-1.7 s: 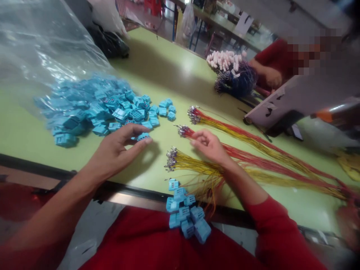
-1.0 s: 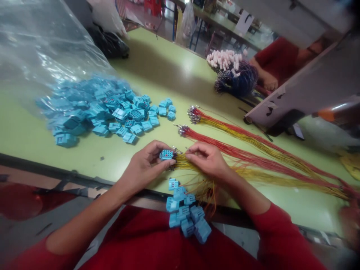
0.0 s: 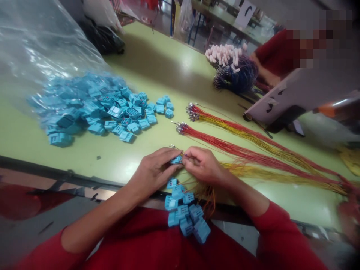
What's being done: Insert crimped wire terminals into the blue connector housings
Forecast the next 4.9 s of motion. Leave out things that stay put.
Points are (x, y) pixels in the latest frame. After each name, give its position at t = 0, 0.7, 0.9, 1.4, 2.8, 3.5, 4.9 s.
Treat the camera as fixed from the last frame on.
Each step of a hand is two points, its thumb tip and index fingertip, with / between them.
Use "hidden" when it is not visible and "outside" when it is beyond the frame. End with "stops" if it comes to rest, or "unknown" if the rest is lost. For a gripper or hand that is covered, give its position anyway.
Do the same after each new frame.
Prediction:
blue connector housing: (127, 137) (127, 137) (127, 137) (127, 137) (129, 136) (166, 153) (176, 156)
left hand: (178, 164)/(184, 155) (183, 163)/(181, 152) (182, 163)/(181, 152) (183, 165)/(187, 154) (131, 141)/(131, 131) (173, 160)/(170, 148) (181, 163)/(177, 153)
right hand: (183, 162)/(187, 165) (193, 162)/(191, 167) (195, 162)/(192, 167) (192, 165)/(194, 173) (183, 159)/(185, 159) (183, 153)/(184, 154) (192, 157)/(192, 164)

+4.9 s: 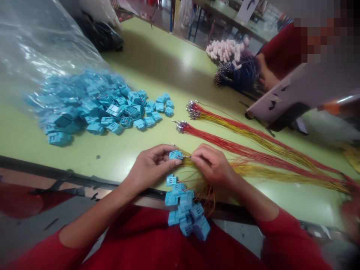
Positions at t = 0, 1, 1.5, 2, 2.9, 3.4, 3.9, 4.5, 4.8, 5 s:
blue connector housing: (176, 155) (181, 160) (190, 192) hidden hidden hidden hidden hidden hidden hidden
blue connector housing: (139, 124) (139, 124) (139, 124) (144, 130) (152, 140) (171, 154) (175, 159) (178, 158) stops
red crimped wire: hidden hidden (196, 133) (195, 131) (186, 148) (186, 153) (185, 159) (185, 158) hidden hidden
left hand: (182, 162)/(177, 152) (183, 165)/(184, 156) (200, 203)/(200, 189) (142, 130)/(148, 122) (156, 145)/(155, 132) (172, 157)/(174, 151) (176, 165)/(182, 152) (180, 163)/(183, 151) (181, 160)/(179, 151) (181, 161)/(179, 153)
right hand: (193, 157)/(192, 163) (190, 164)/(191, 170) (194, 136)/(196, 136) (197, 130)/(197, 132) (185, 151)/(188, 151) (190, 155)/(189, 158) (191, 160)/(188, 163) (188, 160)/(187, 159) (194, 159)/(191, 163) (195, 160)/(192, 164)

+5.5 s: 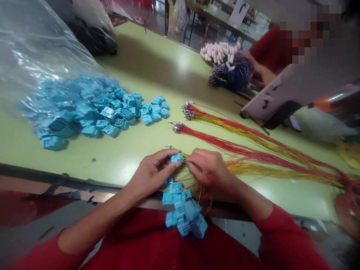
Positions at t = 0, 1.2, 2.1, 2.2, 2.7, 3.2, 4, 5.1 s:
blue connector housing: (147, 119) hidden (167, 151) (167, 151) (171, 156) (171, 154) (180, 160) hidden
red crimped wire: hidden (185, 143) (181, 152) (181, 152) (180, 156) hidden hidden hidden
yellow crimped wire: hidden hidden hidden hidden hidden (187, 153) (187, 161) hidden
right hand: (188, 163)/(187, 168) (186, 148)/(187, 146) (184, 153)/(183, 156) (186, 153)/(184, 157) (183, 158)/(182, 162) (191, 155)/(190, 158) (188, 163)/(188, 167) (191, 132)/(192, 136)

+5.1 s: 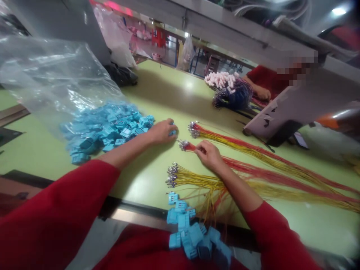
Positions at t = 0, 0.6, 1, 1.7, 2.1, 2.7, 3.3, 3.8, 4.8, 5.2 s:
blue connector housing: hidden hidden hidden (168, 154) (172, 168) (174, 169) (177, 169) (179, 172) (193, 181) (193, 206)
handful of blue connector housings: (170, 130) (158, 148) (163, 147) (154, 149) (148, 151) stops
red crimped wire: (196, 149) (197, 151) (186, 170) (187, 169) (185, 167) (185, 169) hidden hidden hidden hidden
yellow crimped wire: hidden hidden hidden hidden hidden hidden (191, 168) (190, 173) (201, 179) hidden
left hand: (177, 136)/(177, 132) (162, 153)/(160, 148) (167, 153)/(169, 150) (168, 155)/(172, 154) (173, 173)/(173, 165) (177, 176)/(176, 167) (182, 175)/(178, 167) (183, 177)/(180, 169) (189, 191)/(187, 188) (194, 205)/(191, 197)
right hand: (196, 150)/(197, 153) (197, 151)/(200, 155) (186, 177)/(189, 175) (187, 173)/(189, 173) (185, 171)/(187, 173) (188, 172)/(188, 175) (193, 170)/(192, 172) (193, 175)/(192, 179) (191, 168)/(191, 170) (193, 160)/(193, 161)

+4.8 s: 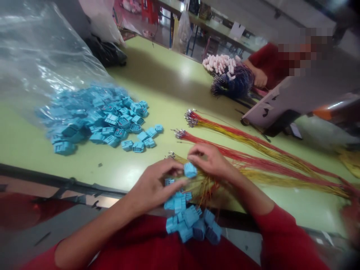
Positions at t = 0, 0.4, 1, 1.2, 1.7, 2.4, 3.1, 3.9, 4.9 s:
blue connector housing: (190, 170) (190, 194) hidden hidden hidden hidden hidden hidden hidden
blue connector housing: (150, 143) (150, 143) (150, 143) (150, 143) (150, 143) (154, 144) (166, 155) (171, 162) (177, 163)
red crimped wire: hidden hidden hidden hidden (190, 139) (184, 158) (190, 152) (185, 164) hidden
left hand: (187, 180)/(184, 177) (192, 193)/(188, 185) (213, 227)/(209, 227) (193, 205)/(202, 196) (143, 156)/(146, 151) (153, 147)/(157, 140) (168, 158)/(167, 151) (175, 169)/(174, 159) (183, 170)/(179, 162)
right hand: (188, 157)/(188, 159) (190, 149)/(190, 151) (190, 142)/(190, 146) (189, 147)/(189, 147) (191, 140)/(192, 144) (183, 164)/(184, 164) (187, 159)/(188, 163) (189, 166)/(189, 170) (196, 164)/(193, 167)

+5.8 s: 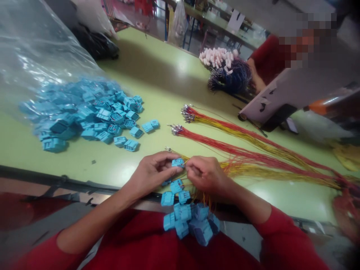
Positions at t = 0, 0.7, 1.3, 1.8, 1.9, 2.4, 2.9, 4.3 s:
blue connector housing: (154, 124) (154, 124) (154, 124) (154, 124) (154, 124) (155, 126) (152, 127) (169, 160)
red crimped wire: hidden hidden hidden (189, 137) (189, 138) (185, 147) (179, 153) (181, 160)
left hand: (182, 169)/(180, 159) (208, 231)/(209, 210) (220, 243)/(227, 211) (146, 132)/(152, 122) (148, 130)/(152, 120) (154, 127)/(158, 126) (157, 131)/(157, 126) (172, 166)/(172, 154)
right hand: (192, 168)/(189, 173) (199, 142)/(200, 145) (197, 144)/(198, 148) (188, 138)/(189, 142) (189, 140)/(190, 144) (185, 157)/(188, 152) (178, 158)/(180, 160) (181, 164)/(186, 168)

